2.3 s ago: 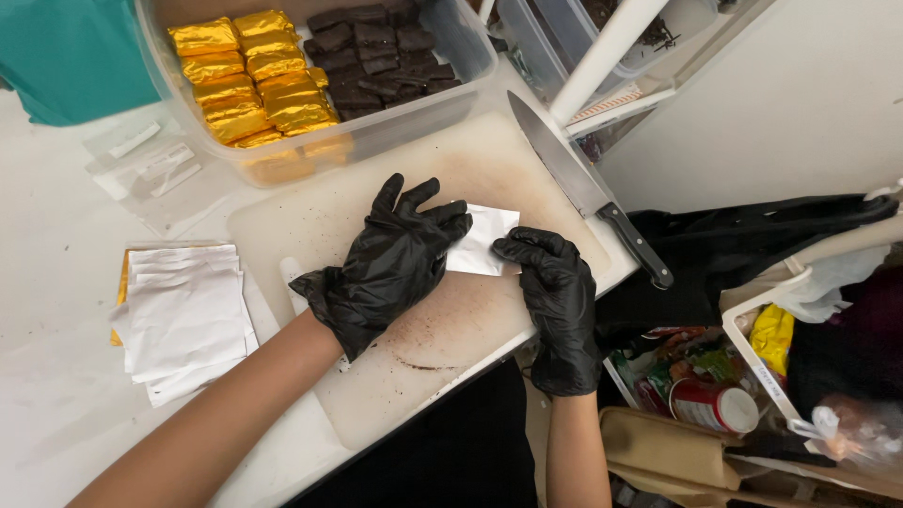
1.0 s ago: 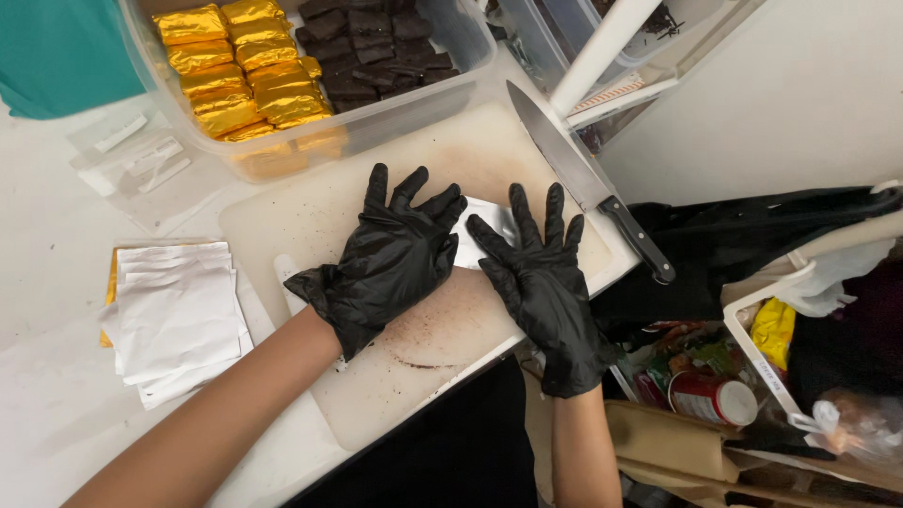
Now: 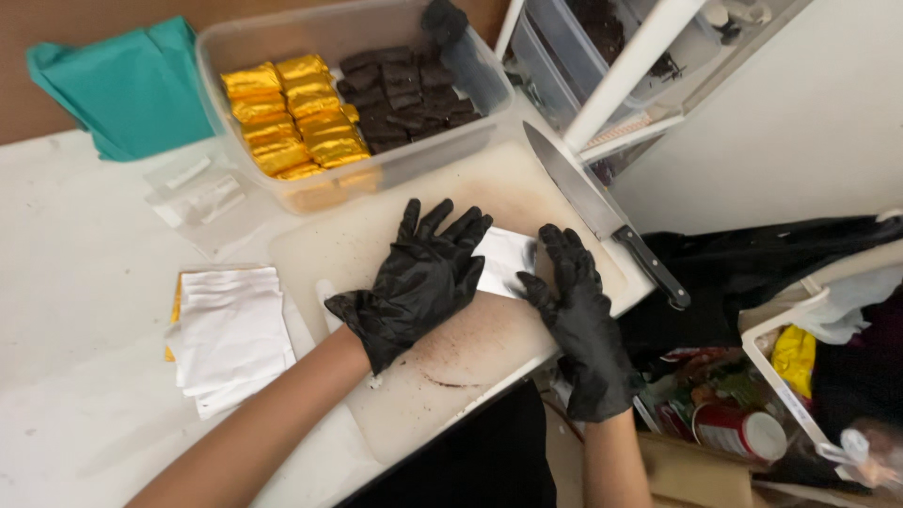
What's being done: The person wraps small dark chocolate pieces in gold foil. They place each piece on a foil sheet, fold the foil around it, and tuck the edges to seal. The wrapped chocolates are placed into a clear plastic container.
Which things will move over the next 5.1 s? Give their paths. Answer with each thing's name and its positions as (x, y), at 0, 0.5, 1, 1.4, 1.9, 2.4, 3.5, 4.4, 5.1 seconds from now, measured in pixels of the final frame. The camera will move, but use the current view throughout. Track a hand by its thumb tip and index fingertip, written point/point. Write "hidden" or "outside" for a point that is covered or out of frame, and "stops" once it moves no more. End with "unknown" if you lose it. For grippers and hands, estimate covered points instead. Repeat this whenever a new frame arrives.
small dark chocolate piece: hidden hidden hidden (460, 57) (520, 242) (501, 260) stops
left hand: (482, 266)/(493, 221) (481, 248)/(476, 194) (466, 244)/(467, 202) (479, 243)/(480, 205) (482, 246)/(480, 210) (484, 273)/(488, 236) (481, 270)/(483, 226) (479, 271)/(480, 216) (480, 258)/(483, 212)
right hand: (519, 281)/(544, 231) (465, 69)/(464, 63) (436, 49)/(436, 19) (459, 67)/(471, 41) (530, 246)/(532, 253) (511, 273)/(513, 257) (492, 295)/(517, 242) (518, 249)/(558, 218) (516, 259)/(545, 223)

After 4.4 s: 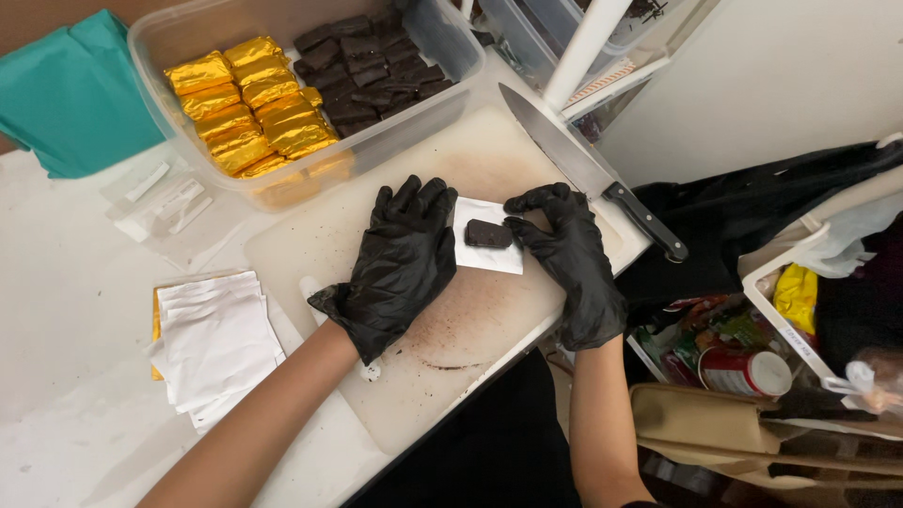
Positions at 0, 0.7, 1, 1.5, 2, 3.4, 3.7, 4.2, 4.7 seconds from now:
left hand: (464, 248)/(459, 190) (462, 236)/(461, 186) (466, 249)/(465, 192) (470, 248)/(470, 194) (471, 265)/(477, 213) (464, 243)/(487, 225) (458, 246)/(491, 222) (480, 241)/(466, 207) (489, 232)/(470, 199)
right hand: (503, 220)/(543, 182) (503, 230)/(530, 189) (499, 239)/(530, 184) (504, 241)/(517, 192) (517, 243)/(518, 210) (513, 239)/(512, 228) (488, 253)/(501, 216) (504, 255)/(511, 228) (482, 262)/(509, 197)

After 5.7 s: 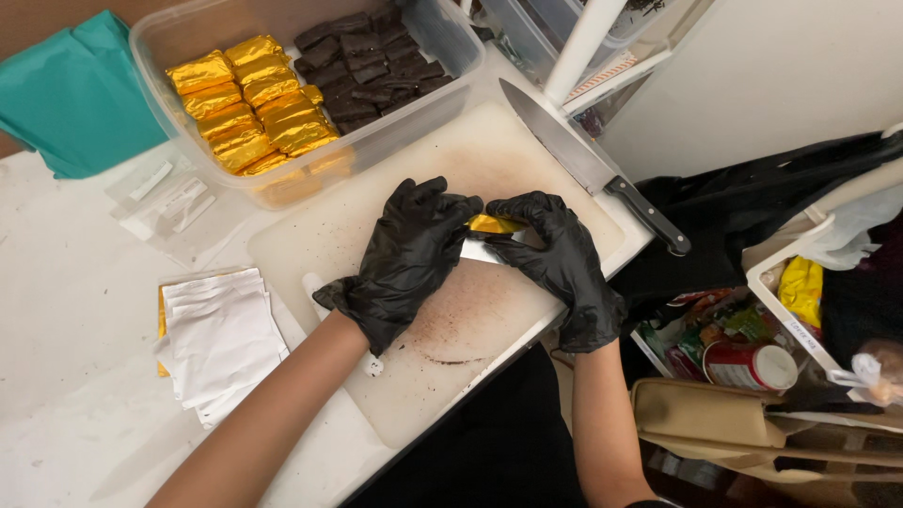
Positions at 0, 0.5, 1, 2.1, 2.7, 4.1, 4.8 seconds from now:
left hand: (475, 234)/(481, 210) (477, 241)/(481, 217) (478, 226)/(477, 206) (470, 248)/(486, 218) (495, 245)/(490, 220) (473, 227)/(495, 223) (494, 264)/(494, 226)
right hand: (488, 251)/(497, 199) (487, 237)/(491, 204) (485, 240)/(491, 199) (527, 237)/(522, 204) (507, 229)/(534, 187) (514, 257)/(510, 228) (508, 243)/(505, 232)

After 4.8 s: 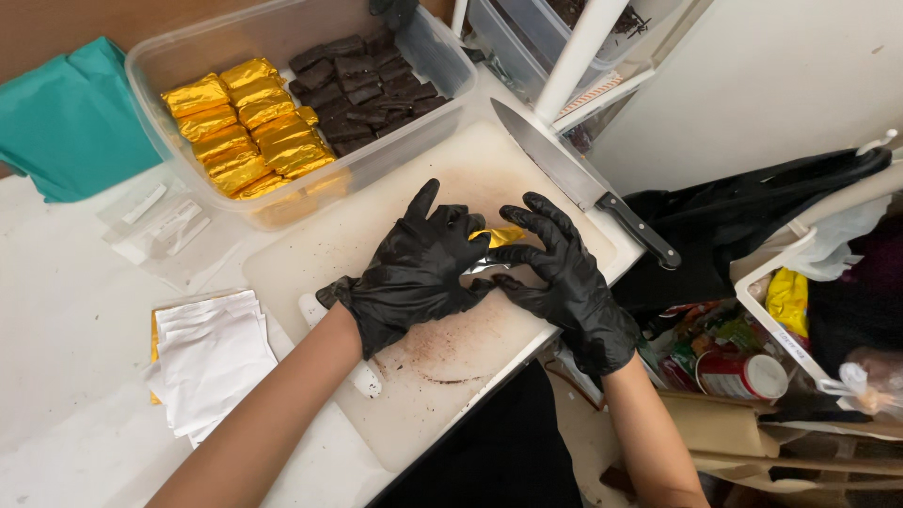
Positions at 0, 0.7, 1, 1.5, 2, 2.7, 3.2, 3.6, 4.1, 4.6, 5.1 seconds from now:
left hand: (489, 283)/(488, 245) (507, 297)/(504, 219) (507, 279)/(496, 249) (490, 253)/(485, 226) (477, 282)/(483, 216) (485, 247)/(464, 223) (492, 267)/(473, 202) (480, 253)/(470, 234) (492, 260)/(471, 227) (490, 255)/(468, 224) (469, 230)/(454, 215)
right hand: (502, 262)/(499, 252) (491, 269)/(499, 210) (501, 266)/(496, 235) (490, 263)/(497, 206) (499, 249)/(500, 205) (499, 249)/(499, 222) (498, 265)/(500, 232) (490, 269)/(496, 228) (505, 252)/(500, 230) (499, 258)/(499, 226) (514, 238)/(514, 208)

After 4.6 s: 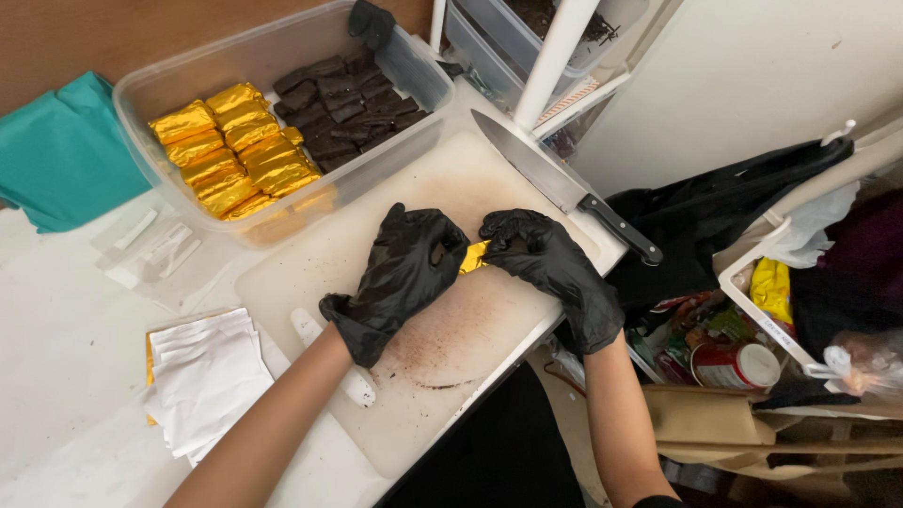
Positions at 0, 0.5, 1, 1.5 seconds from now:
left hand: (476, 257)/(454, 228) (454, 234)/(439, 221) (453, 238)/(437, 224) (450, 239)/(437, 238)
right hand: (486, 260)/(484, 229) (500, 239)/(498, 211) (495, 255)/(493, 204) (494, 261)/(491, 207)

